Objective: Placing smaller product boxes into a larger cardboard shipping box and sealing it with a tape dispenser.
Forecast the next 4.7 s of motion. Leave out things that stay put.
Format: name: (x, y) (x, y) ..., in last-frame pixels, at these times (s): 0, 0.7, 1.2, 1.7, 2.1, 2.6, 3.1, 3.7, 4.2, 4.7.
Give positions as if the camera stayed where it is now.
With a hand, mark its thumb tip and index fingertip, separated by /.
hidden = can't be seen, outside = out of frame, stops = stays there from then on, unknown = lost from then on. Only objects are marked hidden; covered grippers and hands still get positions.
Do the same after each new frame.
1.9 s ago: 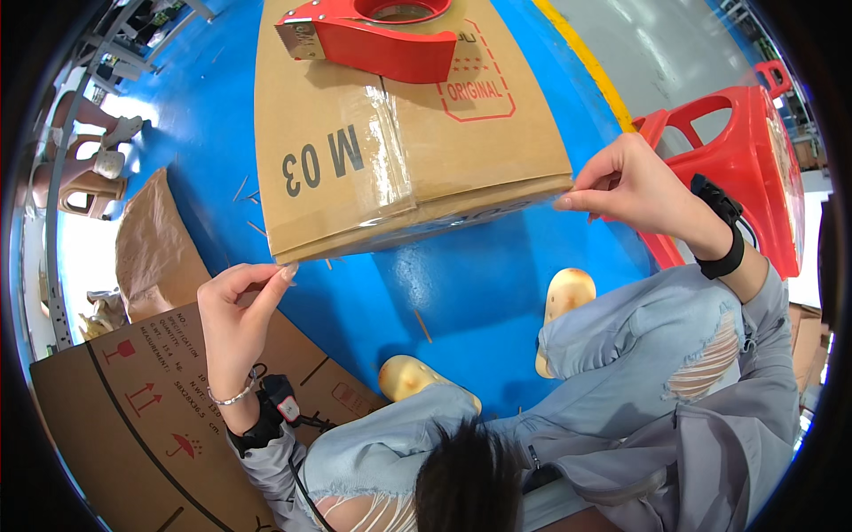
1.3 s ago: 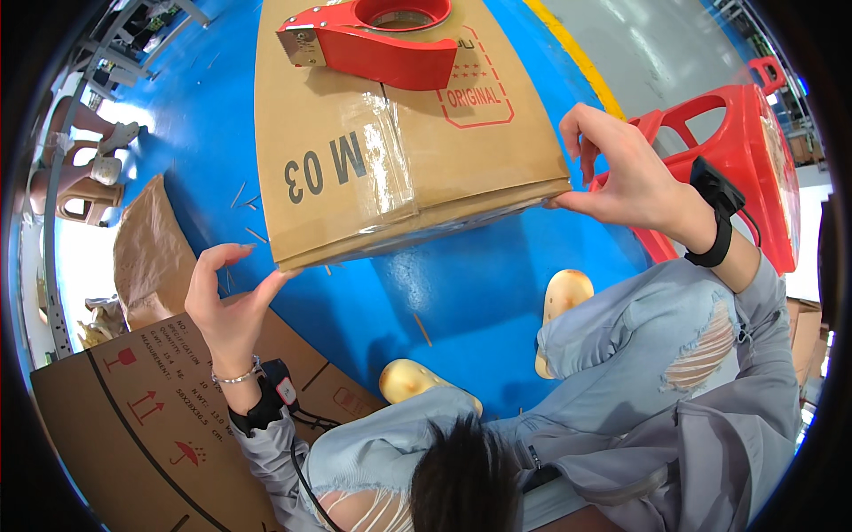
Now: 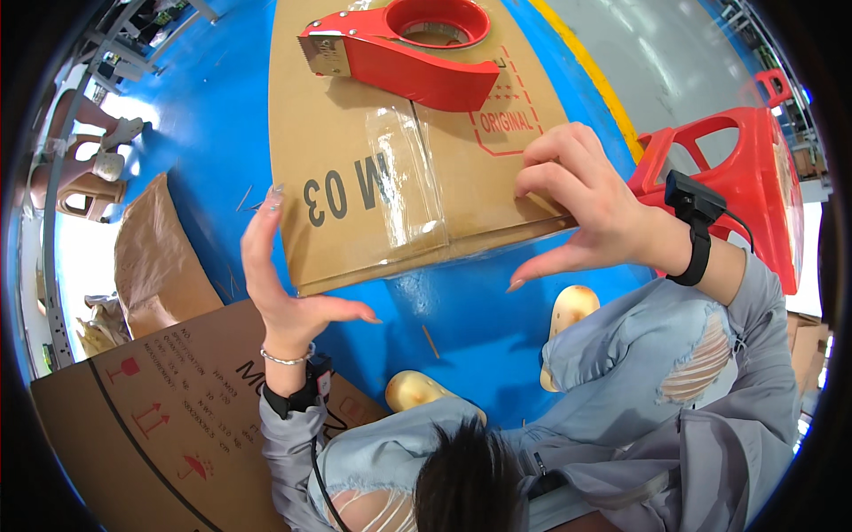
red tape dispenser: (403, 56) (403, 56) (403, 56) (403, 56) (403, 56) (403, 56) (407, 58) (775, 124) hidden hidden
left hand: (383, 308)/(282, 199) (421, 270)/(360, 211) (358, 291)/(258, 229) (346, 278)/(265, 252) (363, 270)/(269, 227) (344, 281)/(196, 311) (347, 223)/(292, 169) (408, 212)/(351, 195) unknown
right hand: (521, 270)/(529, 192) (500, 256)/(509, 190) (510, 244)/(539, 214) (525, 256)/(550, 222) (523, 243)/(548, 212) (530, 242)/(546, 214) (430, 136)/(418, 39) (798, 244)/(755, 134) unknown

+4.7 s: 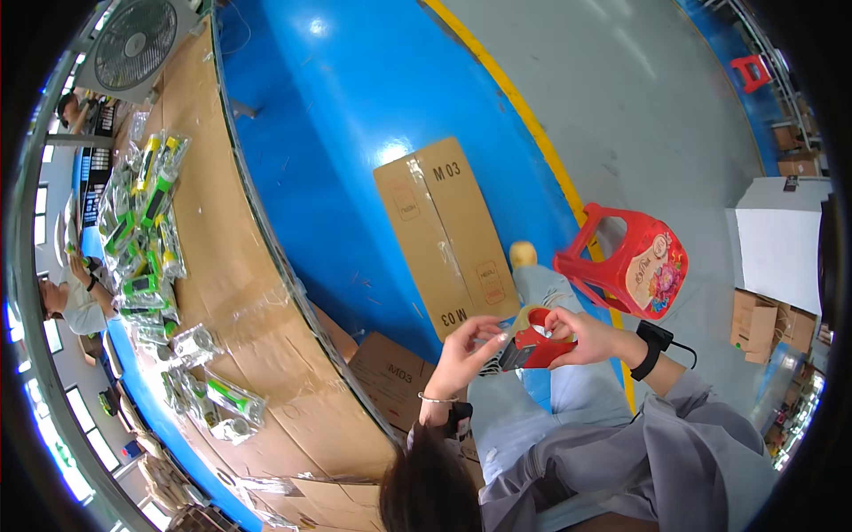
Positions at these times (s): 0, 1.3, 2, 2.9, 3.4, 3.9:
red tape dispenser: (535, 342) (435, 135) (436, 161) (527, 129) (525, 129) (521, 138)
left hand: (498, 337)/(496, 322) (415, 145)/(413, 150) (415, 182)/(414, 188) (337, 201)/(338, 211) (345, 205)/(346, 214) (377, 198)/(379, 204)
right hand: (553, 371)/(550, 329) (430, 148)/(456, 148) (451, 177)/(458, 168) (542, 139)/(540, 133) (540, 138)/(538, 131) (534, 148)/(534, 141)

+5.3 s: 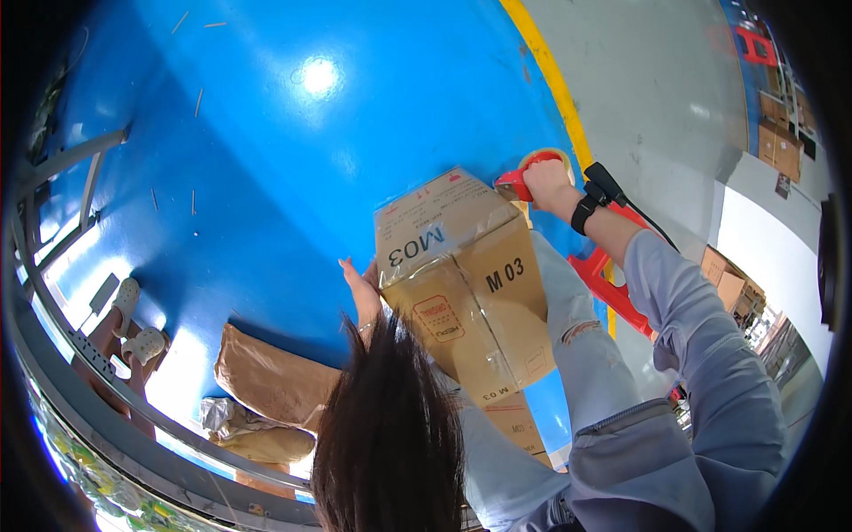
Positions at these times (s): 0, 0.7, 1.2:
left hand: (336, 263)/(348, 257) (361, 268)/(360, 264) (367, 270)/(366, 266)
right hand: (537, 203)/(538, 188) (537, 195)/(534, 181) (522, 191)/(538, 176)

